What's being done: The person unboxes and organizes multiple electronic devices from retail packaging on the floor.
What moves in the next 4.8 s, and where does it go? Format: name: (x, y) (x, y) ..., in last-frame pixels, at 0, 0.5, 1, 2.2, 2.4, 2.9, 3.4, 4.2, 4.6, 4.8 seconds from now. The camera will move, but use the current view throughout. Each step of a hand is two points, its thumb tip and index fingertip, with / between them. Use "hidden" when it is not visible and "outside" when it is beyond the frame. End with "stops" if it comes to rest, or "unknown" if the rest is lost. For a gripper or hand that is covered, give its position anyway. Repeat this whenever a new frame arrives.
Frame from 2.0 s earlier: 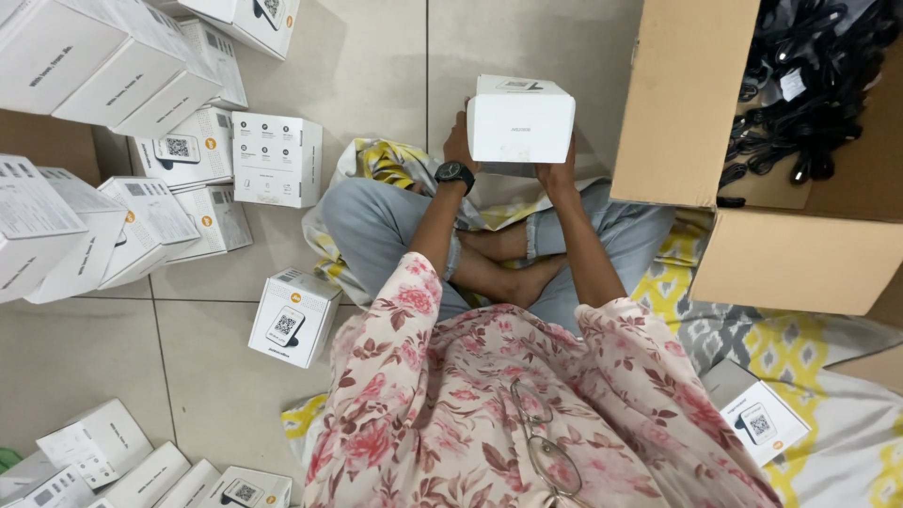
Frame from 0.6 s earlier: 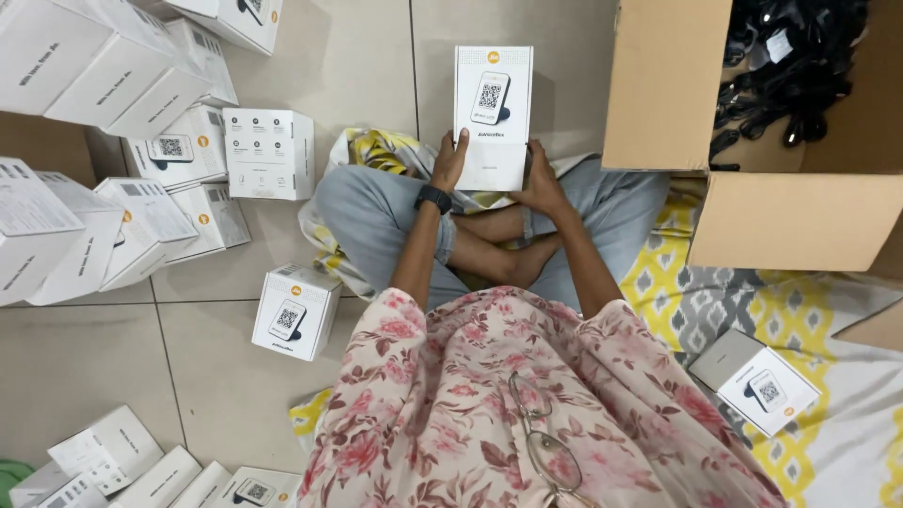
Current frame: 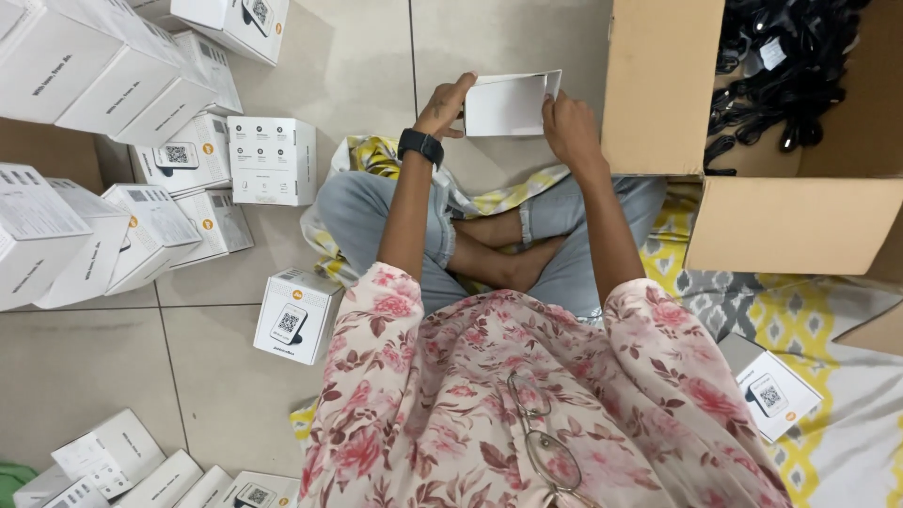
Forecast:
white retail box with QR device picture: (508, 106) (502, 129) (480, 131) (826, 350) stops
white retail box with QR device picture: (298, 317) (298, 317) (298, 317) (298, 317) (295, 320) (312, 337) (460, 135) (485, 146) (497, 121) (484, 118)
left hand: (475, 72)/(472, 101) (479, 143)/(455, 101) (453, 144)/(449, 141) (347, 285)/(341, 269) (252, 339)/(232, 339) (309, 365)/(304, 355) (424, 158)/(404, 133) (508, 219)/(502, 192) (508, 181)/(498, 154) (506, 183)/(497, 152)
right hand: (547, 99)/(554, 111) (530, 156)/(541, 115) (511, 163)/(526, 126) (582, 258)/(592, 238) (373, 345)/(364, 332) (330, 354)/(314, 302) (494, 172)/(501, 146) (528, 193)/(528, 176) (544, 142)/(544, 121) (517, 76)/(551, 26)

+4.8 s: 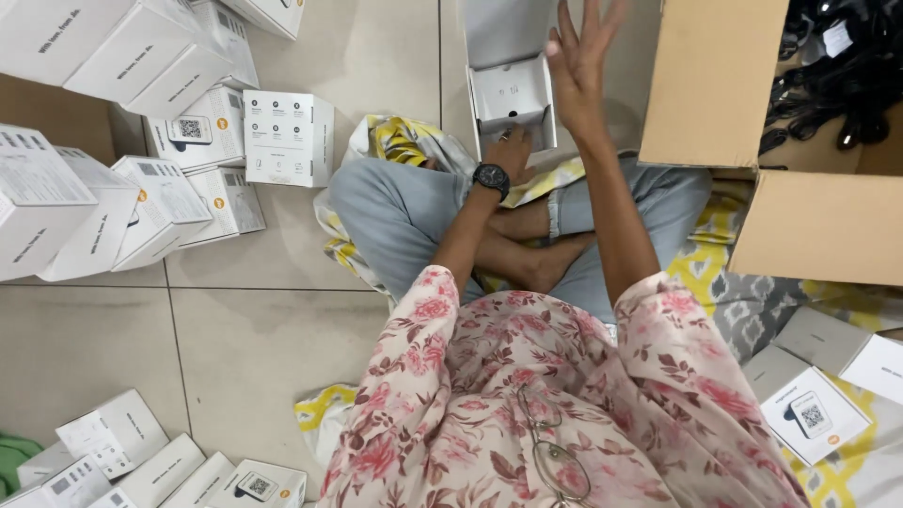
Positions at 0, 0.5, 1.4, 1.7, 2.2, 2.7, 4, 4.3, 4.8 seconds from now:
white retail box with QR device picture: (512, 103) (510, 108) (509, 129) (525, 115) (529, 116) (529, 116) (529, 116) (529, 116) (525, 124)
power adapter in translucent bag: hidden hidden hidden hidden hidden hidden (508, 148) (506, 173) (540, 112)
left hand: (532, 171)/(524, 138) (520, 169)/(512, 156) (513, 112)/(501, 69) (541, 122)/(536, 91) (769, 147)/(770, 121) (760, 157)/(755, 139) (513, 180)/(470, 136) (502, 179)/(477, 147) (496, 99)/(508, 85)
right hand: (558, 49)/outside (512, 130)/(502, 81) (635, 58)/(628, 32) (815, 27)/(802, 41) unknown

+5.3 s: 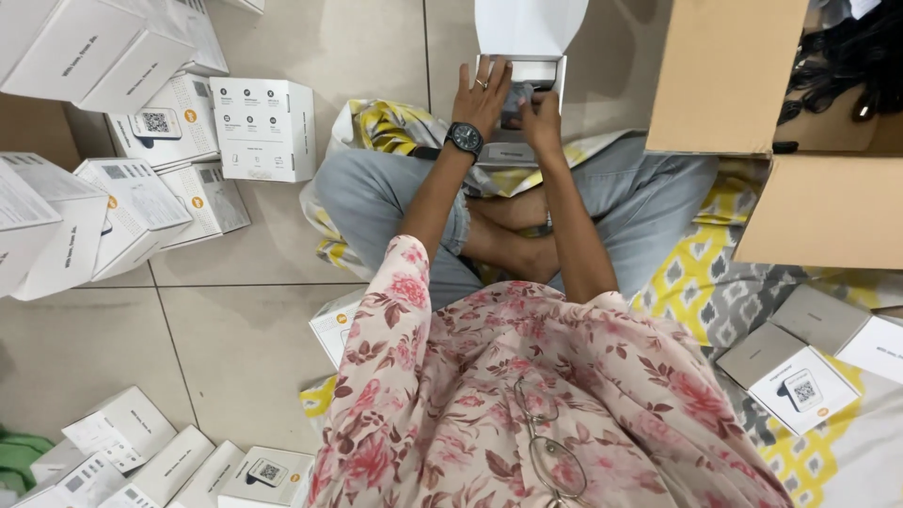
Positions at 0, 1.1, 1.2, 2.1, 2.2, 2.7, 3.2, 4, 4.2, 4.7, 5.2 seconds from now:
white retail box with QR device picture: (519, 107) (526, 106) (523, 108) (514, 111) (513, 112) (503, 114) (504, 99) (515, 94) (518, 94) (530, 93) (525, 78)
left hand: (492, 98)/(509, 63) (497, 92)/(509, 66) (491, 91)/(507, 68) (492, 93)/(510, 90) (487, 93)/(509, 89) (471, 127)/(497, 58) (479, 152)/(449, 68) outside (482, 77)/(475, 61) (494, 97)/(478, 63) (478, 47)/(459, 9)
right hand: (520, 97)/(530, 98) (524, 109)/(540, 91) (522, 114)/(533, 93) (504, 159)/(502, 149) (504, 147)/(501, 141) (491, 127)/(489, 94) (504, 125)/(496, 86) unknown

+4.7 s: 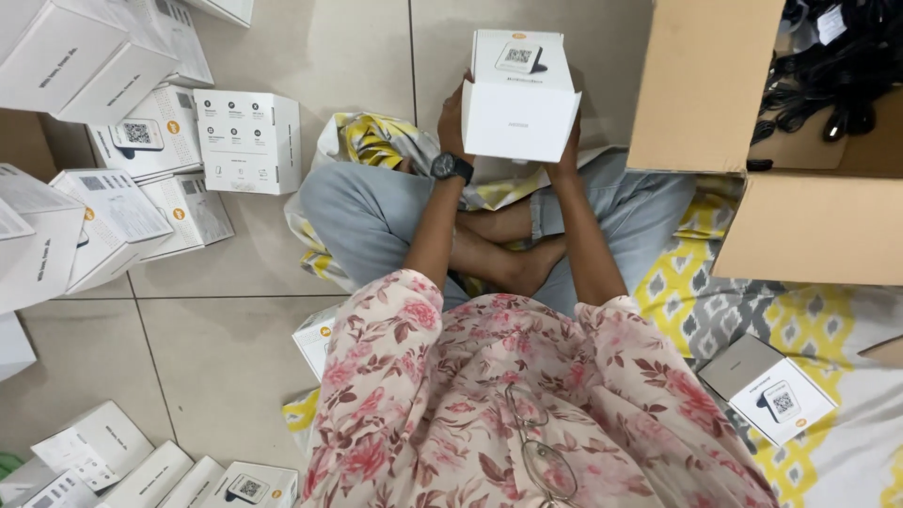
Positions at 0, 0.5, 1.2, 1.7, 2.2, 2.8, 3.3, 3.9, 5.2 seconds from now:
white retail box with QR device picture: (519, 96) (514, 80) (506, 104) (508, 84) (513, 97) (492, 187) (836, 411) (774, 457) (774, 457)
white retail box with QR device picture: (316, 339) (316, 339) (316, 339) (316, 339) (316, 339) (316, 339) (316, 339) (316, 339) (468, 131)
left hand: (483, 100)/(468, 65) (467, 49)/(448, 11) (453, 61)/(453, 94) (467, 11)/(447, 63) (480, 46)/(468, 78) (445, 198)/(440, 183) (720, 364)/(755, 347) (380, 248)/(371, 221) (439, 128)/(451, 122)
right hand: (541, 121)/(555, 103) (573, 67)/(590, 42) (590, 75)/(552, 99) (576, 38)/(560, 59) (552, 87)/(557, 64) (527, 210)/(537, 183) (747, 425)/(790, 433) (552, 265)/(556, 250) (507, 171)/(501, 179)

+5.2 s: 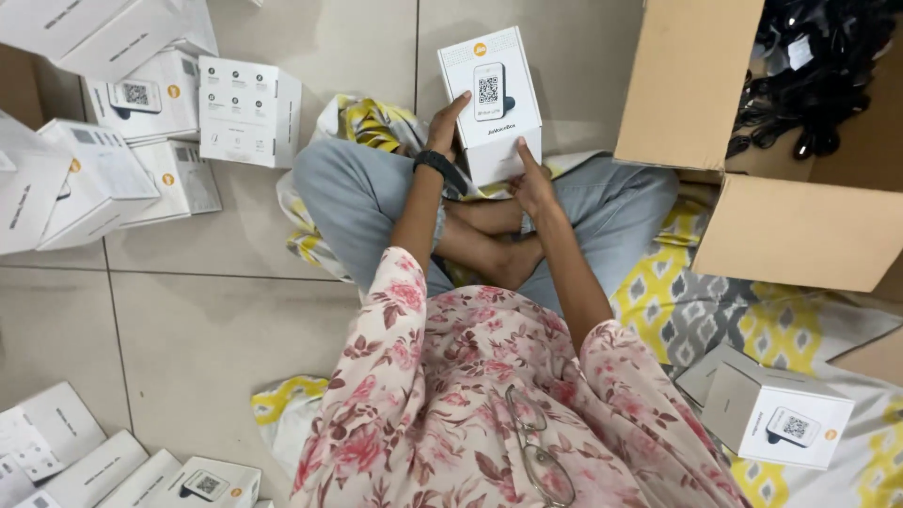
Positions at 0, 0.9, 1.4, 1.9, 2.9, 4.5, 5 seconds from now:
white retail box with QR device picture: (490, 103) (510, 78) (509, 90) (512, 82) (493, 104) stops
left hand: (466, 92)/(474, 94) (519, 177)/(517, 154) (522, 163)/(514, 141) (522, 152)/(516, 93) (486, 160)/(484, 155) (708, 176)/(701, 168) (711, 174)/(702, 167)
right hand: (525, 140)/(517, 152) (534, 146)/(528, 144) (536, 151)/(526, 152) (595, 53)/(588, 36) (494, 129)/(485, 117) unknown

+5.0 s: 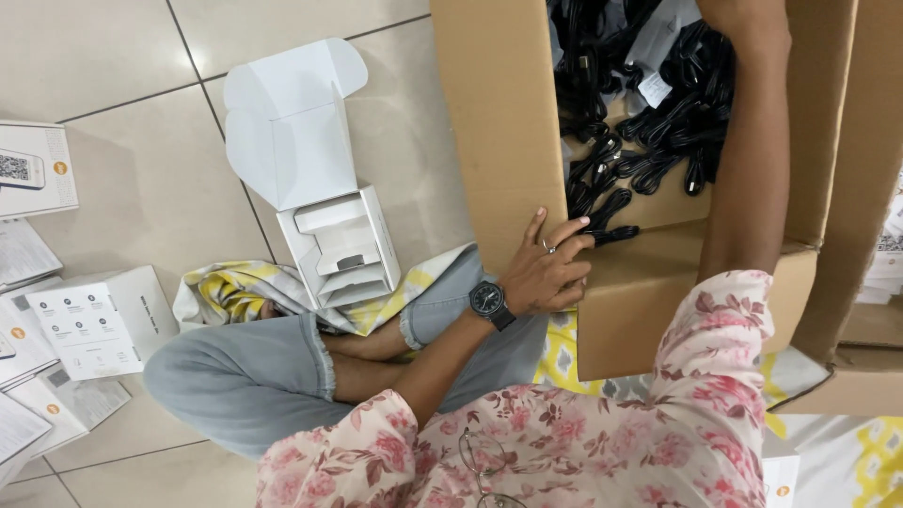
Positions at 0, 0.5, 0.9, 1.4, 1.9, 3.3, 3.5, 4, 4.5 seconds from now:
white retail box with QR device picture: (339, 248) (339, 248) (339, 248) (339, 248) (339, 248) (349, 239) (357, 229) (365, 219) (365, 220)
coiled black cable: hidden hidden (575, 166) (409, 255) (299, 316) hidden hidden hidden hidden
power adapter in translucent bag: hidden hidden (561, 229) (621, 191) (305, 290) (360, 236) (362, 215) (357, 215) (351, 222)
left hand: (582, 287)/(573, 277) (579, 284)/(573, 272) (564, 261)/(545, 186) (608, 233)/(597, 194) (300, 299)/(315, 309) (317, 239)/(317, 202) (327, 232)/(326, 195) (331, 208)/(330, 197) (331, 208)/(330, 198)
right hand: (661, 15)/(670, 17) outside/(683, 16) (560, 154)/(583, 136) (640, 190)/(635, 171) (301, 310)/(277, 283) (354, 228)/(374, 230) (360, 217)/(374, 208) (367, 216)/(366, 201) (356, 252)/(348, 240)

